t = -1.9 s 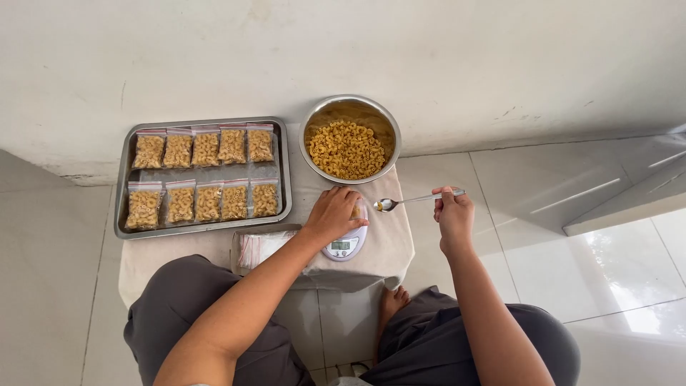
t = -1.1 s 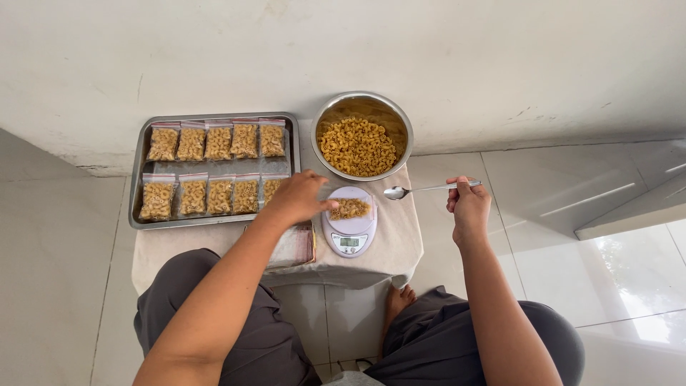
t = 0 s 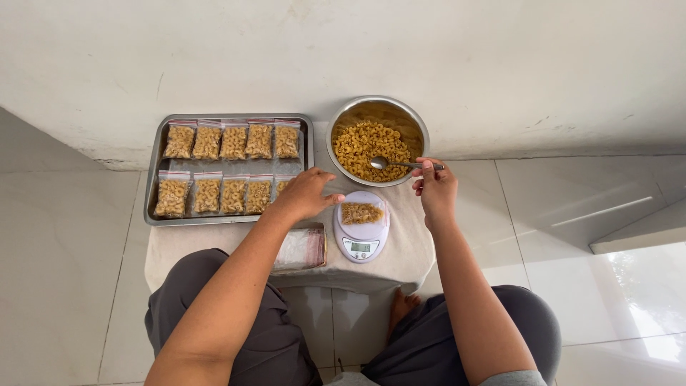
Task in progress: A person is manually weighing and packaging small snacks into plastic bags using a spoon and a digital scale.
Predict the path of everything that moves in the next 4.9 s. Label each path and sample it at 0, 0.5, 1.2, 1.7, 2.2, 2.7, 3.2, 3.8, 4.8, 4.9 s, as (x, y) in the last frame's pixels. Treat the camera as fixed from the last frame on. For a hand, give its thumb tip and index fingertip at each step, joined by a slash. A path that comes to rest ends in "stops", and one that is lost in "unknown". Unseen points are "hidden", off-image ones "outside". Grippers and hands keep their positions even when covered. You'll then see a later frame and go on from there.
metal spoon: (405, 164) (396, 168) (407, 174) (426, 183) (440, 197) (429, 188) (419, 191) (433, 177) (387, 173) (387, 173)
left hand: (342, 197)/(332, 179) (342, 199)/(333, 181) (345, 201)/(337, 183) (373, 210)/(366, 184) (384, 219)/(377, 192) (383, 211)/(376, 186) (381, 211)/(376, 191) (353, 191)/(348, 179) (337, 178)/(333, 167) (339, 180)/(335, 168)
right hand: (430, 161)/(419, 160) (427, 164)/(414, 165) (443, 172)/(429, 171) (466, 178)/(449, 178) (471, 188)/(455, 190) (449, 178)/(435, 185) (439, 182)/(426, 188) (466, 174)/(450, 172) (385, 205)/(387, 208) (369, 215)/(378, 219)

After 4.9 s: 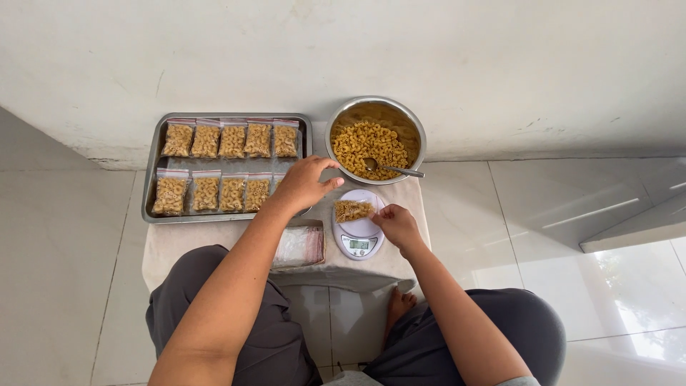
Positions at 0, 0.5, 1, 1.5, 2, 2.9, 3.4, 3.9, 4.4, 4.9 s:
small zip bag filled with snacks: (355, 210) (355, 185) (341, 144) (317, 148) (324, 154) (322, 157) (323, 158) (328, 159) stops
left hand: (340, 181)/(336, 170) (359, 183)/(356, 172) (338, 133)/(338, 128) (309, 137)/(310, 133) (322, 158)/(315, 147) (317, 148)/(315, 142) (319, 147)/(318, 140) (323, 143)/(324, 141) (325, 143)/(327, 143) (328, 143)/(330, 142)
right hand: (369, 216)/(378, 220) (362, 176)/(366, 174) (330, 164)/(345, 159) (302, 162)/(313, 163) (319, 163)/(325, 159) (308, 171)/(317, 167) (315, 170)/(318, 155) (333, 146)/(331, 139) (336, 144)/(332, 143) (336, 139)/(335, 145)

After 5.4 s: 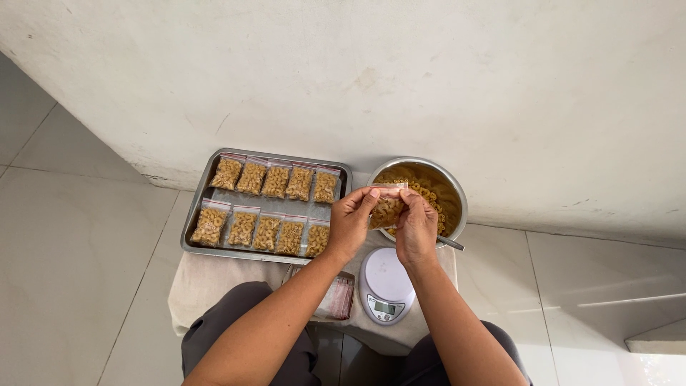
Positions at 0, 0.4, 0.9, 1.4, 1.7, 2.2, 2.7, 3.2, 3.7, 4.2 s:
small zip bag filled with snacks: (386, 206) (374, 206) (348, 204) (279, 219) (252, 231) (252, 227) (245, 221) (248, 219) (250, 215) (247, 223)
left hand: (374, 192)/(384, 193) (365, 190)/(370, 191) (346, 202)/(343, 196) (287, 212)/(287, 211) (264, 220)/(265, 221) (259, 224)/(259, 224) (257, 226)/(253, 215) (222, 210)/(221, 201) (219, 200)/(217, 193) (219, 197)/(216, 192)
right hand: (405, 193)/(397, 194) (393, 193)/(386, 187) (353, 207)/(356, 209) (287, 215)/(293, 220) (258, 223)/(265, 230) (255, 218)/(265, 220) (249, 222)/(259, 221) (256, 214)/(265, 215) (256, 218)/(280, 195) (255, 219)/(264, 194)

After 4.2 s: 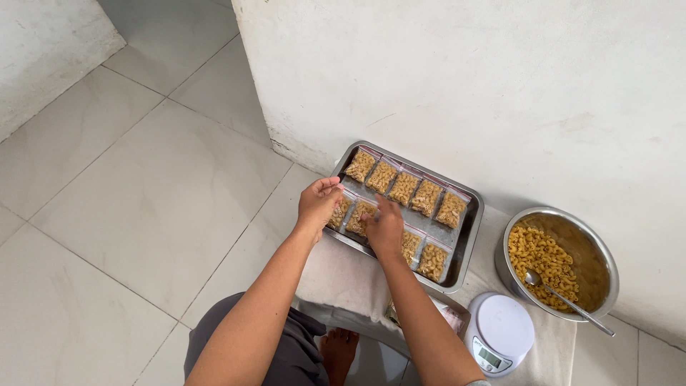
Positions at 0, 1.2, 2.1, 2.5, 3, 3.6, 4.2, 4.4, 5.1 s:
metal spoon: (567, 301) (567, 301) (567, 301) (567, 301) (567, 301) (567, 301) (567, 301) (567, 301) (559, 279)
small clear zip bag: hidden (415, 312) (544, 249) (535, 254) (523, 259) (540, 249) (541, 249) (524, 229) (501, 224)
left hand: (342, 189)/(338, 182) (423, 194)/(419, 183) (523, 247)/(514, 239) (534, 263)/(521, 260) (517, 254)/(512, 257) (546, 277)/(570, 233) (549, 260)/(553, 232) (536, 243)/(530, 216) (512, 238)/(507, 211)
right hand: (361, 218)/(376, 197) (431, 331)/(430, 327) (589, 259)/(585, 250) (540, 256)/(532, 257) (540, 265)/(535, 263) (552, 263)/(546, 254) (568, 247)/(556, 243) (568, 284)/(564, 283) (569, 277)/(560, 272)

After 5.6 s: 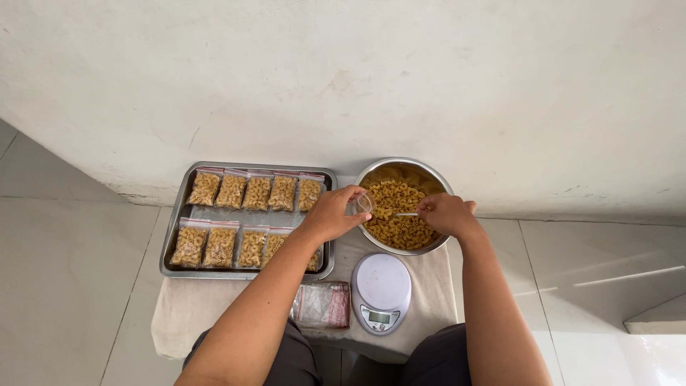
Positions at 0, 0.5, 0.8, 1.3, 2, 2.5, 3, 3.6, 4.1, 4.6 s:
metal spoon: (409, 214) (427, 210) (425, 207) (426, 207) (416, 222) (415, 217) (420, 209) (421, 207) (424, 205) (428, 201)

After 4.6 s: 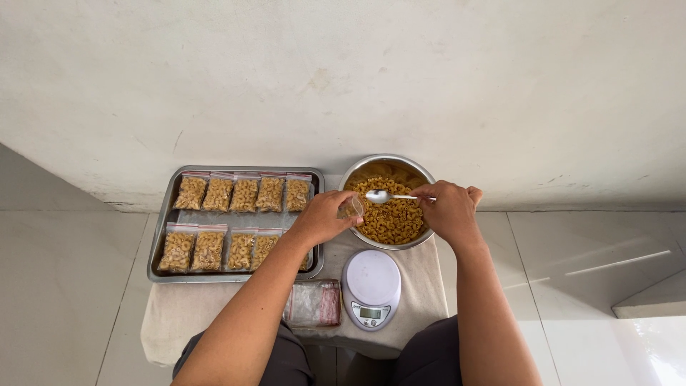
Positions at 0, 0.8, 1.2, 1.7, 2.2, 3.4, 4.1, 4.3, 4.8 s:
metal spoon: (404, 197) (398, 211) (406, 206) (401, 206) (399, 205) (409, 204) (399, 209) (405, 207) (397, 206)
right hand: (424, 205)/(413, 199) (412, 213)/(404, 211) (426, 212)/(418, 208) (419, 211)/(411, 208) (417, 209)/(410, 207) (428, 208)/(418, 205) (416, 213)/(407, 211) (427, 212)/(417, 208) (416, 212)/(405, 208)

